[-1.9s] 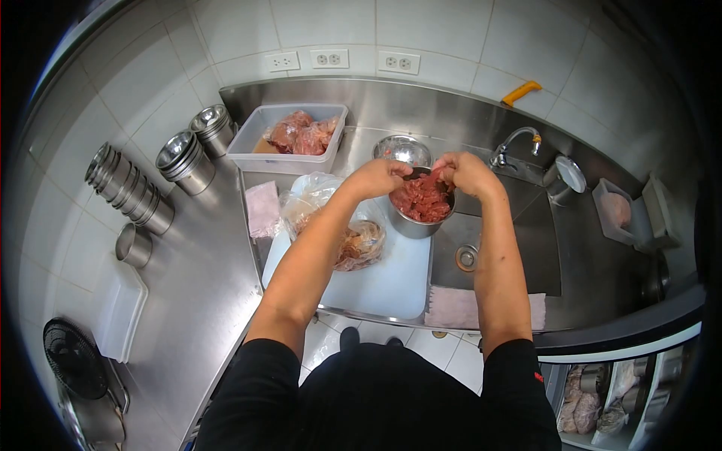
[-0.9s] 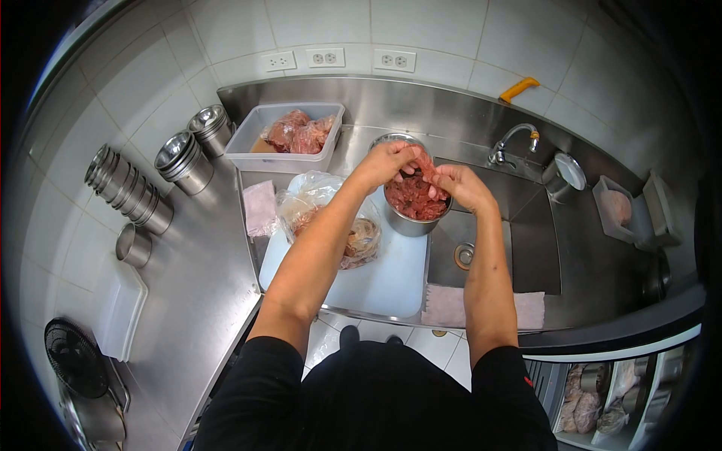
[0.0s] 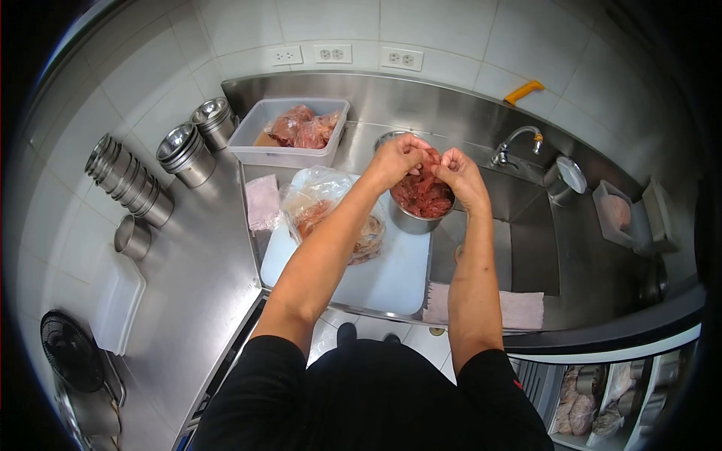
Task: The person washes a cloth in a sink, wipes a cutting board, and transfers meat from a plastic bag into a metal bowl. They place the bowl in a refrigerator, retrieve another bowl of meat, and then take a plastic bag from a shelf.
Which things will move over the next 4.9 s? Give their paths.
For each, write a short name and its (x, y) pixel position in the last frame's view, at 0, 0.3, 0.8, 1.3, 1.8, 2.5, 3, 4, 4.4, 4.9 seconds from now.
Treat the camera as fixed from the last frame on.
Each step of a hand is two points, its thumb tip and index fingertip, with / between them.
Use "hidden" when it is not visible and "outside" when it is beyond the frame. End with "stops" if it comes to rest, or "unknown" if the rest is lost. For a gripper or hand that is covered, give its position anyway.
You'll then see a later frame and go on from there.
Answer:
left hand: (426, 153)/(426, 151) (426, 157)/(427, 154) (422, 155)/(424, 153) (360, 188)/(361, 185) (340, 248)/(334, 220) (426, 187)/(426, 180) (418, 198)/(421, 187) (429, 176)/(430, 162) (425, 189)/(424, 179) (424, 184)/(422, 163)
right hand: (431, 166)/(435, 162) (427, 171)/(430, 162) (428, 173)/(433, 165) (432, 182)/(433, 165) (404, 200)/(400, 191) (444, 200)/(439, 186) (433, 195)/(434, 191) (435, 161)/(432, 158) (453, 150)/(449, 150) (449, 178)/(431, 161)

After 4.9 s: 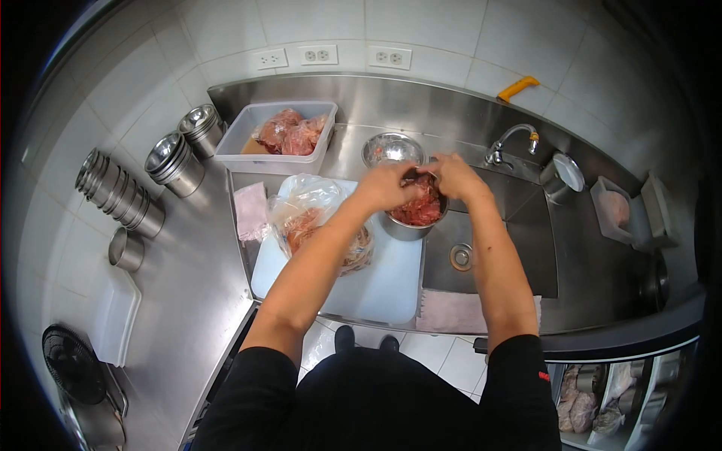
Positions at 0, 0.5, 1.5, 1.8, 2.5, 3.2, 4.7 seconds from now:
left hand: (413, 191)/(412, 168) (411, 184)/(411, 164) (415, 176)/(422, 156) (428, 177)/(429, 172) (422, 177)/(423, 161) (419, 180)/(429, 153) (409, 181)/(413, 180)
right hand: (441, 182)/(421, 165) (437, 189)/(429, 183) (442, 177)/(438, 179) (435, 182)/(440, 175) (443, 170)/(442, 166) (431, 179)/(431, 170) (441, 177)/(434, 176)

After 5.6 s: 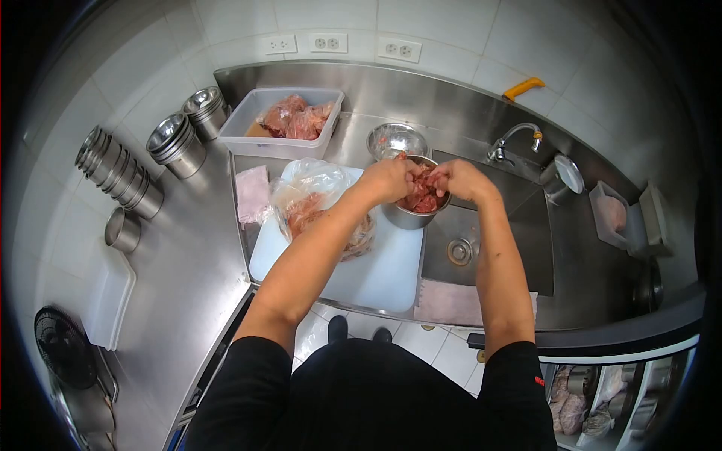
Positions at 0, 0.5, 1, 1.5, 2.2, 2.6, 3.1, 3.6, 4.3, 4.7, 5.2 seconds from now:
left hand: (415, 186)/(417, 173) (418, 173)/(418, 166) (396, 194)/(401, 188) (401, 194)/(400, 178) (410, 154)/(405, 149) (414, 138)/(411, 139) (411, 144)/(414, 142) (414, 146)/(419, 146) (411, 155)/(410, 146) (412, 180)/(410, 165) (416, 169)/(411, 167)
right hand: (439, 184)/(434, 183) (436, 177)/(433, 169) (429, 187)/(419, 175) (409, 184)/(409, 168) (418, 163)/(421, 153) (430, 147)/(427, 134) (419, 177)/(417, 162) (426, 160)/(422, 157) (430, 162)/(430, 163) (425, 192)/(421, 175) (420, 178)/(420, 166)

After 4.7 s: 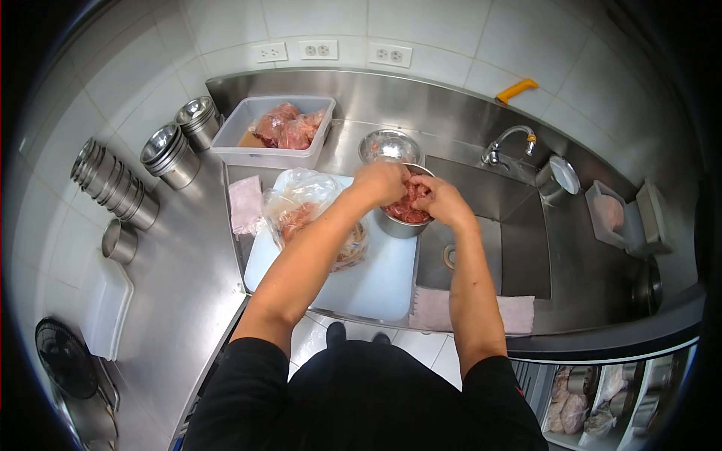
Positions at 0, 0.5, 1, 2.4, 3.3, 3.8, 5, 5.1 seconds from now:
steel pot of sliced red meat: (405, 209) (405, 209) (405, 209) (405, 209) (417, 203) (446, 293) outside outside
left hand: (404, 189)/(402, 174) (407, 177)/(402, 175) (411, 166)/(404, 179) (400, 169)/(405, 167) (415, 208)/(418, 193) (423, 283)/(421, 254) (561, 438)/(561, 431) (566, 433)/(566, 428)
right hand: (417, 201)/(412, 183) (411, 187)/(411, 174) (418, 179)/(420, 174) (422, 175)/(415, 167) (405, 235)/(416, 227) (432, 325)/(448, 312) outside outside

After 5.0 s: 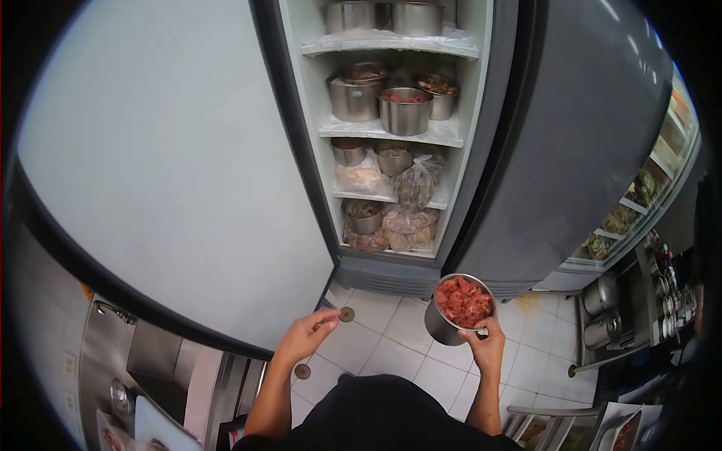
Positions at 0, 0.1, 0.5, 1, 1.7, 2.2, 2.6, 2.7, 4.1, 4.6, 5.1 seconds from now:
steel pot of sliced red meat: (459, 308) (466, 295) (444, 224) (430, 178) (372, 252) (227, 421) (164, 441) (151, 430) (140, 422) stops
bagged chunk of raw meat: outside outside outside outside outside outside outside outside outside (119, 398) (117, 397)
left hand: (336, 323)/(337, 315) (343, 304)/(346, 296) (369, 203)/(363, 188) (398, 160)/(389, 156) (345, 340)/(337, 340) outside outside outside unknown
right hand: (461, 333)/(477, 330) (465, 322)/(481, 319) (445, 247)/(460, 246) (434, 194)/(448, 193) (397, 254)/(400, 244) (248, 426)/(241, 412) (170, 450)/(166, 437) (155, 441)/(153, 430) outside (167, 443)/(169, 439) outside

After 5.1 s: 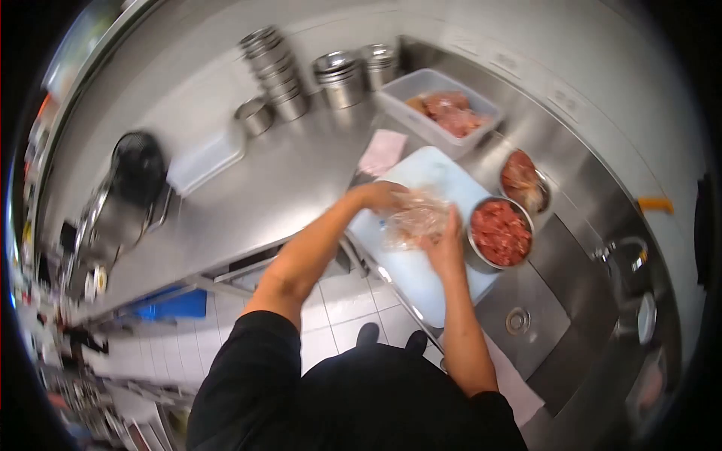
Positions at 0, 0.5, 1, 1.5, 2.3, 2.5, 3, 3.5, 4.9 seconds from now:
steel pot of sliced red meat: (499, 235) (499, 235) (499, 235) (499, 235) (496, 213) stops
clear outer plastic bag: (414, 220) (314, 249) hidden hidden hidden hidden hidden hidden hidden
small pink cloth: (382, 152) (382, 152) (382, 152) (382, 152) (429, 196) (446, 248) (392, 206) (450, 311) (604, 296)
left hand: (406, 207)/(403, 195) (318, 255)/(311, 241) (234, 260)/(236, 257) (322, 204)/(333, 198) (428, 214)/(442, 208) (442, 267)/(457, 265) (387, 225)/(402, 210) (430, 321)/(454, 313) (602, 294)/(606, 279)
right hand: (425, 235)/(446, 213) (312, 261)/(300, 245) (323, 275)/(323, 259) (477, 263)/(498, 253) (485, 239)/(505, 236) (485, 234)/(503, 231) (588, 360)/(598, 357) outside unknown

